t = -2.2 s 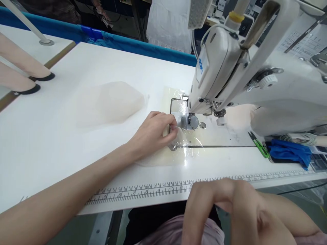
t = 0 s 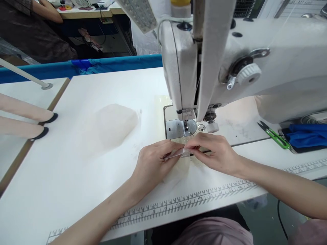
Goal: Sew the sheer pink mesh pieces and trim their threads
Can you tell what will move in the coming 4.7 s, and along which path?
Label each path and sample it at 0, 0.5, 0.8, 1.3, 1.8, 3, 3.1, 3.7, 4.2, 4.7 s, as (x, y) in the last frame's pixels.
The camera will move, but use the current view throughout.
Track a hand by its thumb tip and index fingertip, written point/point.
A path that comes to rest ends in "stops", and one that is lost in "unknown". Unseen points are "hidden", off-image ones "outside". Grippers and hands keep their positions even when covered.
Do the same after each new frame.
sheer pink mesh piece: (183, 155) (182, 155) (182, 155) (182, 157) (182, 161) (189, 149) (187, 147) (187, 145) (188, 143) (188, 141)
left hand: (181, 150)/(185, 151) (182, 150)/(182, 154) (182, 150)/(183, 154) (182, 151)/(181, 156) (183, 156)/(187, 151) (188, 157)/(197, 145) (188, 154)/(196, 143) (188, 150)/(193, 135) (189, 149)/(193, 135) (189, 147)/(192, 133)
right hand: (196, 148)/(185, 152) (196, 149)/(185, 153) (195, 150)/(184, 153) (190, 156)/(184, 153) (192, 157)/(189, 158) (195, 135)/(191, 136) (198, 137)/(189, 136) (201, 138)/(196, 137) (201, 137)/(196, 138) (201, 135)/(195, 133)

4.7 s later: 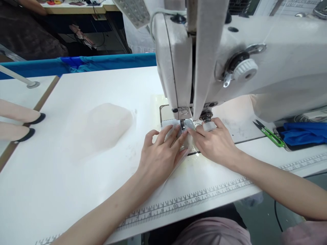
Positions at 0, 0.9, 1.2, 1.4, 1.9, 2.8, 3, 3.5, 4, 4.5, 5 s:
sheer pink mesh piece: (185, 141) (184, 136) (185, 140) (183, 142) (182, 140) (185, 138) (184, 137) (183, 137) (183, 136) (181, 138) (180, 136)
left hand: (186, 147)/(189, 133) (185, 138)/(180, 145) (183, 142)/(181, 146) (183, 153)/(189, 144) (179, 154)/(189, 143) (175, 148)/(188, 138) (175, 146)/(187, 137) (175, 145)/(187, 134) (174, 144)/(186, 134) (182, 150)/(176, 134) (169, 138)/(179, 133)
right hand: (198, 135)/(192, 132) (192, 131)/(189, 130) (192, 137)/(190, 138) (196, 141)/(193, 146) (196, 142)/(192, 146) (191, 142)/(187, 137) (190, 141)/(186, 137) (191, 139)/(188, 134) (191, 138)/(190, 135) (201, 134)/(193, 139) (194, 145)/(183, 143)

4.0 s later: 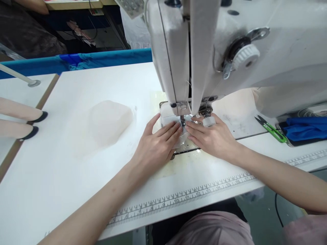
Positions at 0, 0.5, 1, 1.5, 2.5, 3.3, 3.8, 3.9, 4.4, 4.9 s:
left hand: (174, 140)/(186, 130) (182, 146)/(176, 131) (169, 134)/(180, 130) (175, 138)/(186, 130) (174, 140)/(188, 131) (174, 144)/(186, 134) (174, 142)/(187, 132) (174, 141)/(186, 130) (175, 139)/(185, 129) (177, 135)/(181, 123)
right hand: (191, 134)/(190, 131) (202, 130)/(193, 135) (194, 141)/(183, 139) (194, 134)/(190, 129) (190, 134)/(189, 126) (198, 138)/(189, 138) (200, 136)/(189, 136) (199, 135)/(190, 135) (198, 135)/(190, 136) (198, 132)/(188, 130)

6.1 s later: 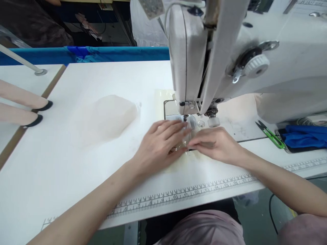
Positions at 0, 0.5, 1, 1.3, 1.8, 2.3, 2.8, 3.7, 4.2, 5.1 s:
sheer pink mesh piece: (185, 139) (190, 164) (195, 161) (192, 161) (183, 151) (182, 152) (183, 152) (181, 140) (181, 139) (184, 141)
left hand: (185, 144)/(190, 133) (189, 156)/(183, 155) (190, 156)/(183, 157) (185, 155)/(178, 161) (176, 142)/(178, 141) (178, 139)/(176, 138) (176, 136)/(166, 143) (181, 136)/(187, 132) (181, 136)/(188, 133) (186, 146)/(187, 126)
right hand: (196, 143)/(189, 145) (196, 146)/(190, 143) (197, 139)/(198, 141) (196, 142)/(199, 144) (195, 158)/(190, 161) (190, 162)/(187, 164) (191, 162)/(188, 163) (187, 157)/(188, 160) (187, 158)/(186, 159) (193, 145)/(190, 144)

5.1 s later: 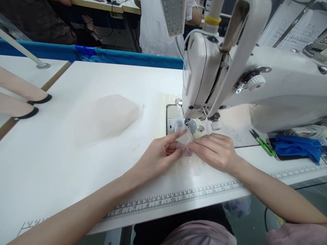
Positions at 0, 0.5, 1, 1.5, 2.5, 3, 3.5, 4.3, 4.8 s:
left hand: (189, 148)/(189, 129) (188, 147)/(185, 127) (186, 149)/(186, 129) (185, 149)/(186, 129) (187, 148)/(188, 130) (188, 145)/(185, 126) (187, 142)/(182, 123) stops

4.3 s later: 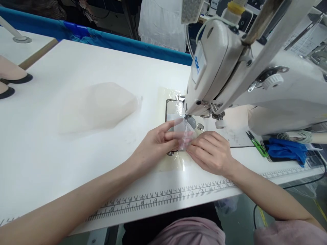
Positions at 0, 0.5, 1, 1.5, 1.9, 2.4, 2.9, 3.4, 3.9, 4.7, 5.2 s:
sheer pink mesh piece: (184, 134) (184, 135) (181, 137) (184, 135) (188, 138) (189, 139) (188, 142) (184, 140) stops
green thread snips: (257, 144) (257, 144) (257, 144) (257, 144) (257, 144) (256, 142) (253, 147) (200, 141) stops
left hand: (187, 138)/(182, 118) (187, 138)/(185, 120) (186, 133)/(185, 137) (185, 130)/(184, 133) (186, 134)/(184, 134) (192, 140)/(188, 140) (190, 140)/(190, 139) (189, 137)/(189, 135) (189, 137)/(190, 135) (189, 138)/(190, 136) (190, 140)/(190, 134)
right hand: (190, 147)/(188, 149) (191, 147)/(189, 149) (190, 150)/(188, 152) (195, 144)/(191, 146) (205, 141)/(203, 139) (264, 152)/(259, 142) (262, 156)/(248, 142) (200, 143)/(193, 132) stops

